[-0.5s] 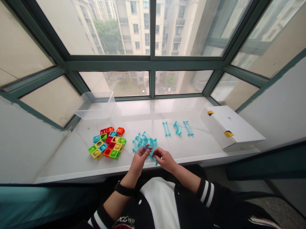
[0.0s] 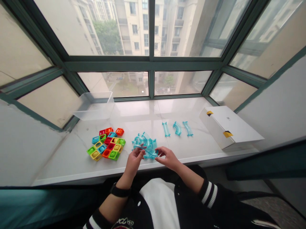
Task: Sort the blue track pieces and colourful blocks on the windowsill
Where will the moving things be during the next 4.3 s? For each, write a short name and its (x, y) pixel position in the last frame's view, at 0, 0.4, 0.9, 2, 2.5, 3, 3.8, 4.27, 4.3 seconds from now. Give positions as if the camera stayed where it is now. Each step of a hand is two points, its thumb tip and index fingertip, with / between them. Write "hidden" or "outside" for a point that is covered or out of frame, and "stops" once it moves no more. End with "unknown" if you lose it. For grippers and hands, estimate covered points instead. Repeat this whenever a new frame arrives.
translucent blue wavy track piece: (149, 153) (185, 127) (191, 127) (189, 127) stops
left hand: (144, 150)/(143, 147) (132, 156)/(131, 151) (133, 156)/(132, 150) stops
right hand: (155, 158)/(155, 151) (186, 136)/(189, 133) (191, 130)/(195, 129) (189, 132)/(192, 129) (189, 133)/(193, 129) (189, 135)/(194, 131) (182, 145)/(182, 141) (159, 156)/(155, 151) (159, 155)/(154, 151)

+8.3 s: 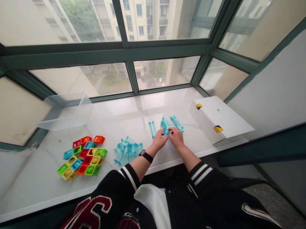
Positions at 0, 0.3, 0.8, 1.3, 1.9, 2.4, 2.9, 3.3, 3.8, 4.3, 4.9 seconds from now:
translucent blue straight track piece: (139, 149) (139, 149) (139, 149) (139, 149) (139, 149) (139, 149) (141, 154) (143, 154) (146, 155) (146, 152) (147, 151)
left hand: (169, 136)/(165, 127) (169, 136)/(165, 127) (168, 136)/(164, 127) (168, 137)/(164, 127) (168, 137)/(164, 127) (121, 149)/(120, 143) (130, 172)/(132, 163) (136, 174)/(139, 163) (135, 174)/(138, 163) (138, 171)/(140, 161) (145, 169)/(146, 160)
right hand: (170, 132)/(167, 130) (169, 132)/(167, 129) (170, 134)/(170, 129) (170, 134)/(169, 132) (170, 135)/(170, 132) (170, 144)/(168, 142) (146, 167)/(141, 163) (149, 166)/(145, 164) (154, 164)/(150, 164) (152, 163)/(149, 163) (151, 161)/(149, 162)

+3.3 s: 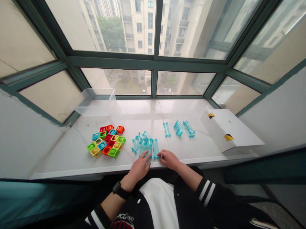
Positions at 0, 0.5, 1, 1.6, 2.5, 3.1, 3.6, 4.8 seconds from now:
translucent blue straight track piece: (155, 149) (158, 150) (159, 147) (161, 145) (166, 129) stops
left hand: (149, 164)/(152, 155) (148, 164)/(151, 155) (153, 160)/(154, 153) (159, 159)/(160, 153) (169, 141)/(165, 134) (170, 139)/(166, 133) (169, 139)/(166, 133) (168, 139)/(163, 132)
right hand: (160, 159)/(157, 157) (165, 159)/(162, 158) (164, 156)/(162, 156) (164, 155)/(162, 155) (171, 136)/(168, 135) (171, 135)/(168, 133) (170, 137)/(169, 131) (175, 141)/(174, 136)

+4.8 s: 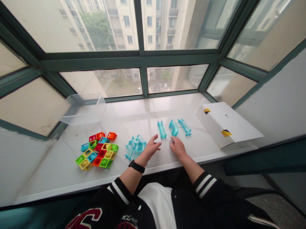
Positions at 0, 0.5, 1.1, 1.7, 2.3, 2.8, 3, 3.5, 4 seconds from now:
translucent blue curved track piece: (141, 141) (141, 141) (141, 141) (141, 141) (141, 141) (141, 141) (141, 141) (141, 142) (143, 147)
left hand: (163, 142)/(158, 134) (134, 160)/(133, 151) (134, 164)/(134, 156) (136, 164)/(135, 158) (135, 165)/(135, 159) (132, 165)/(130, 160) (133, 167)/(132, 161) (140, 166)/(144, 156) (142, 164)/(144, 155)
right hand: (171, 142)/(170, 137) (175, 141)/(174, 136) (177, 142)/(175, 137) (187, 143)/(187, 139) (186, 141)/(186, 136) (176, 149)/(174, 145) (163, 157)/(159, 153) (150, 153)/(143, 148) (150, 154)/(146, 152)

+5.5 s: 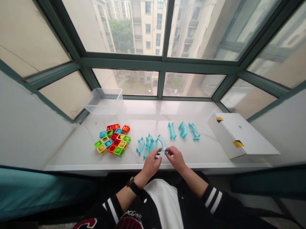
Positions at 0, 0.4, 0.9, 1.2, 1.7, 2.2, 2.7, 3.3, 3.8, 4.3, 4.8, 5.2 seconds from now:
translucent blue curved track piece: (163, 142) (176, 134) (185, 128) stops
left hand: (161, 157)/(162, 148) (176, 147)/(178, 139) (184, 139)/(185, 132) (186, 136)/(184, 129) (185, 136)/(184, 129) (185, 137)/(183, 129) (185, 137)/(182, 129) (184, 137)/(182, 128) (177, 135)/(178, 128) (137, 149)/(136, 144) (146, 156)/(147, 148) (150, 156)/(153, 148)
right hand: (167, 153)/(165, 151) (182, 144)/(180, 143) (189, 136)/(187, 135) (189, 134)/(186, 132) (188, 134)/(186, 132) (188, 134)/(185, 132) (188, 134)/(185, 131) (188, 134)/(187, 128) (188, 137)/(189, 132) (180, 153)/(178, 149) (170, 156)/(166, 151) (159, 162)/(156, 158)

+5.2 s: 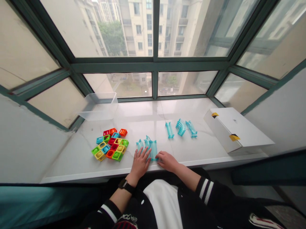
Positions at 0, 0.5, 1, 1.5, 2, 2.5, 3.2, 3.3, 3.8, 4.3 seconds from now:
translucent blue straight track piece: (154, 150) (161, 152) (163, 151) (163, 146) (163, 145) (170, 134) (169, 129) stops
left hand: (149, 158)/(151, 149) (147, 158)/(150, 149) (146, 158)/(148, 152) (160, 158)/(160, 157) (167, 154)/(165, 155) (169, 144)/(168, 141) (171, 140)/(170, 134) stops
right hand: (158, 163)/(155, 159) (167, 161)/(165, 161) (170, 161)/(167, 160) (169, 157)/(167, 157) (171, 155)/(168, 154) (176, 143)/(172, 140) (175, 135)/(171, 132) (175, 134)/(171, 132) (174, 135)/(171, 132) (174, 138)/(172, 132)

